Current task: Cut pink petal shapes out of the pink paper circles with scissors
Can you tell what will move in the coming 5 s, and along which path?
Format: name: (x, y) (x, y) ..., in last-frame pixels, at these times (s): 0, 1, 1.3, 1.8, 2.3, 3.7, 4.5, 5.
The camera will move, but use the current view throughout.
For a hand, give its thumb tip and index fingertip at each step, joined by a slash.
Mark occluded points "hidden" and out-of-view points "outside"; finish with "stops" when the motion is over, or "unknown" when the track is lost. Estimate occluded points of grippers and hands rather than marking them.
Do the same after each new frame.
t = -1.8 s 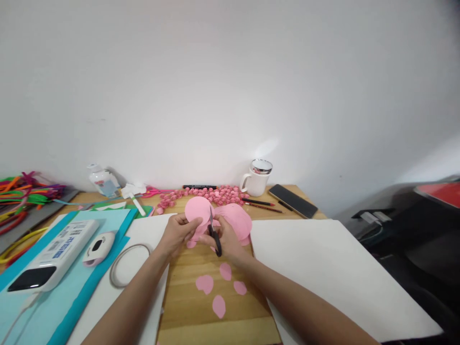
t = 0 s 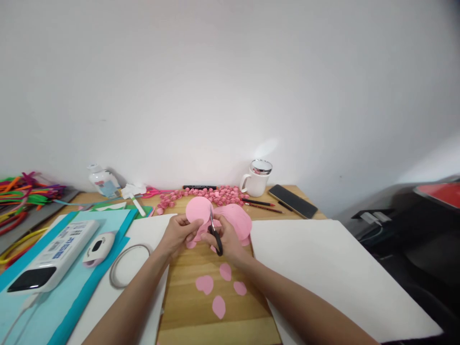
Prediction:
left hand: (204, 220)/(192, 233) (202, 217)/(192, 230) (204, 221)/(194, 232) (203, 219)/(195, 229) (198, 212)/(190, 222) (204, 219)/(195, 228) (201, 215)/(195, 226) (204, 220)/(192, 234)

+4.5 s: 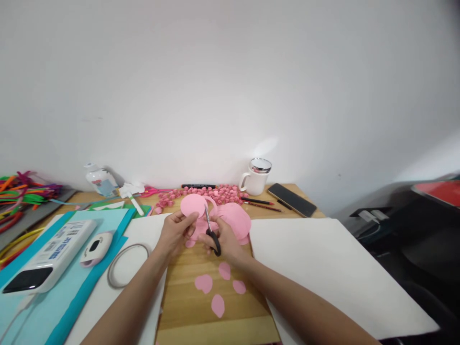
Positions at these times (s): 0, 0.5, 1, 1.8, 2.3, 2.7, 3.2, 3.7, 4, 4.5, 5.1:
pink paper circle: (193, 206) (195, 211) (195, 211) (196, 208) (197, 211) (198, 211) (198, 210) (196, 208) (199, 213) (199, 210) (196, 209)
left hand: (200, 214)/(194, 225) (203, 219)/(191, 233) (202, 219)/(190, 233) (200, 215)/(192, 226) (203, 218)/(192, 230) (204, 218)/(194, 232) (203, 217)/(193, 229) (201, 215)/(195, 224) (204, 219)/(194, 233) (204, 219)/(194, 228) (201, 214)/(195, 223)

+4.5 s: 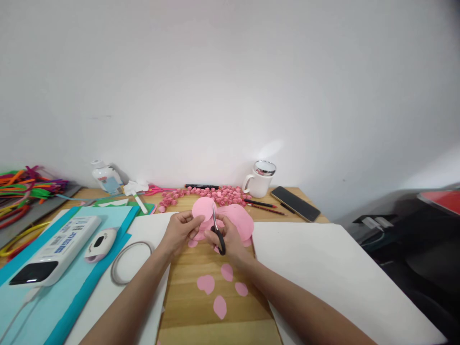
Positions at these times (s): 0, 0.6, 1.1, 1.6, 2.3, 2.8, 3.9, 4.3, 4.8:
left hand: (208, 219)/(198, 228) (205, 214)/(199, 223) (208, 220)/(199, 228) (207, 221)/(199, 227) (204, 215)/(198, 223) (206, 217)/(196, 227) (200, 211)/(194, 222) (206, 217)/(197, 233) (208, 220)/(199, 232)
right hand: (203, 234)/(210, 219) (201, 235)/(207, 222) (199, 238)/(208, 221) (202, 236)/(209, 219) (202, 234)/(209, 220) (201, 238)/(208, 221) (201, 235)/(208, 221) (198, 242)/(205, 224) (200, 241)/(207, 221)

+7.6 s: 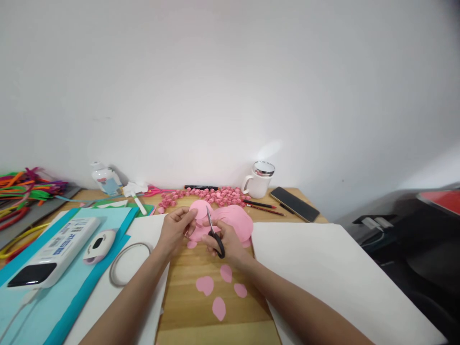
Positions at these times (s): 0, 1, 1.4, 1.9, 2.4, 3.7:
left hand: (197, 210)/(194, 219) (205, 217)/(197, 230) (197, 211)/(193, 223) (206, 218)/(195, 234) (204, 216)/(193, 231) (200, 213)/(195, 224)
right hand: (200, 239)/(203, 227) (200, 238)/(204, 229) (199, 239)/(202, 232) (198, 245)/(201, 236) stops

